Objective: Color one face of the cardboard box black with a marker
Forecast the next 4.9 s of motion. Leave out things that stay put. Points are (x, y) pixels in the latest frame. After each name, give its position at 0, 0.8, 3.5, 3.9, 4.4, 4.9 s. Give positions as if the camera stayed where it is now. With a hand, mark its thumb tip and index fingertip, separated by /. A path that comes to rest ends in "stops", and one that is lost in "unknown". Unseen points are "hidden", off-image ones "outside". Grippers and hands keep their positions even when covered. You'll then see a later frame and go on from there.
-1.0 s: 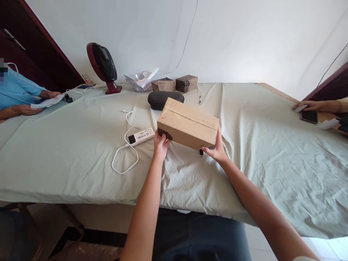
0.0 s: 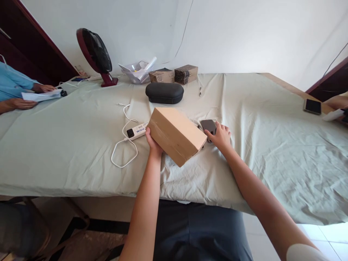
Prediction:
brown cardboard box with black patch: (177, 135) (176, 133) (178, 122) (171, 120) (181, 124) (174, 119)
black marker: (197, 152) (197, 152) (197, 152) (197, 152) (197, 152) (198, 133)
left hand: (147, 128)/(160, 125) (148, 126)/(158, 122) (163, 134)/(173, 127) (154, 130)/(164, 126) (176, 138)/(163, 117) (175, 136)/(155, 116)
right hand: (205, 129)/(211, 122) (198, 128)/(211, 124) (194, 139)/(198, 119) (193, 136)/(191, 123) (200, 129)/(194, 124) (199, 137)/(197, 138)

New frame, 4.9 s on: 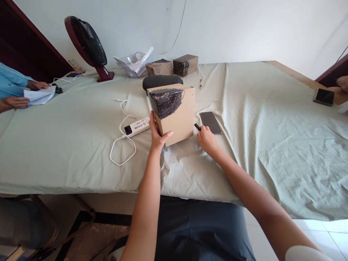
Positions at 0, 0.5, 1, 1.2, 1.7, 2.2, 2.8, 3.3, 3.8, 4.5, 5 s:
brown cardboard box with black patch: (172, 114) (172, 114) (174, 111) (173, 107) (167, 107) (167, 105) (170, 105) (173, 106) (177, 109) (180, 110) (180, 110)
black marker: (198, 128) (201, 123) (212, 121) (200, 135) (173, 138) (173, 135) (177, 128) (194, 118) (217, 101) (224, 97) (231, 94)
left hand: (174, 132)/(152, 111) (174, 132)/(153, 110) (178, 133)/(156, 112) (180, 132)/(159, 114) (173, 124)/(159, 117) (170, 125)/(158, 118) (176, 127)/(162, 118) (178, 133)/(163, 117) (180, 137)/(165, 119) stops
right hand: (199, 132)/(197, 133) (200, 123)/(202, 129) (213, 120)/(211, 119) (197, 130)/(200, 127) (171, 127)/(171, 131) (170, 126)/(171, 130) (172, 119)/(175, 124) (182, 110)/(185, 114) (193, 99)/(201, 105) (197, 92)/(205, 102) (204, 89)/(213, 100)

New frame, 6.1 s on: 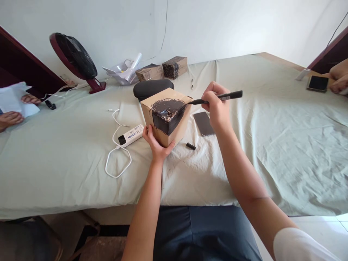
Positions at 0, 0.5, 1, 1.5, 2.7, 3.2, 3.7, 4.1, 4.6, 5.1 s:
black marker: (217, 98) (209, 105) (200, 111) (200, 112) (164, 145) (194, 146) (197, 147) (194, 152) (196, 160) (188, 143)
black marker cap: (191, 146) (191, 146) (191, 146) (191, 146) (191, 146) (189, 146) (189, 141) (183, 146) (177, 142) (173, 142)
right hand: (199, 88)/(208, 101) (194, 94)/(201, 104) (186, 102)/(192, 112) (187, 103)/(192, 110) (153, 142)/(153, 143) (188, 148)/(187, 142) (190, 146)/(190, 142) (187, 149)/(187, 149) (188, 155)/(184, 151) (186, 150)/(186, 149)

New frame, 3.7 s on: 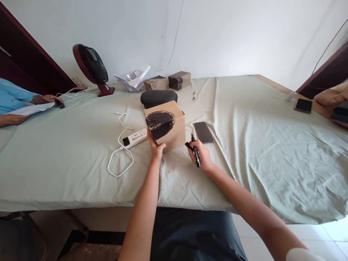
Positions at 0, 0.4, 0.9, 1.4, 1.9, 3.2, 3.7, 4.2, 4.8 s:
black marker: (196, 152) (193, 156) (195, 163) (188, 148) (197, 150) (189, 154) (190, 150) (193, 153) (191, 153)
black marker cap: (189, 146) (183, 150) (177, 147) (174, 147) (179, 150) hidden hidden hidden hidden
right hand: (190, 151)/(189, 147) (187, 154)/(187, 153) (187, 159)/(184, 154) (186, 154)/(185, 153) (186, 153)/(186, 149) (180, 155)/(177, 153) (186, 154)/(181, 146) (197, 135)/(207, 128) (197, 131)/(207, 128)

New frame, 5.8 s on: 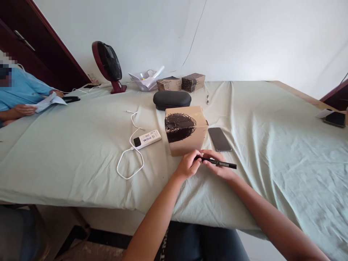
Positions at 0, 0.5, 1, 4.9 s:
brown cardboard box with black patch: (185, 130) (185, 130) (188, 132) (215, 168)
dark smartphone: (220, 139) (220, 139) (220, 139) (182, 161)
left hand: (200, 159)/(201, 159) (174, 145)/(160, 134) (181, 148)/(172, 133) unknown
right hand: (204, 163)/(200, 154) (209, 153)/(206, 147) (209, 154)/(205, 142) (187, 166)/(171, 160)

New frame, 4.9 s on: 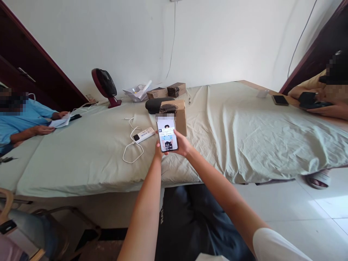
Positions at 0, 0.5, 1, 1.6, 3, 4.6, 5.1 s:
brown cardboard box with black patch: (176, 117) (176, 117) (174, 112) (173, 106) (172, 97) (169, 100) (184, 107)
dark smartphone: (167, 133) (182, 133) (202, 129) (201, 131) hidden hidden (197, 128)
right hand: (169, 132)/(160, 133) (189, 126)/(176, 134) (206, 126)/(205, 126) (206, 128)/(207, 128) (192, 123)/(192, 111) (189, 126)/(192, 109) (191, 123)/(207, 99)

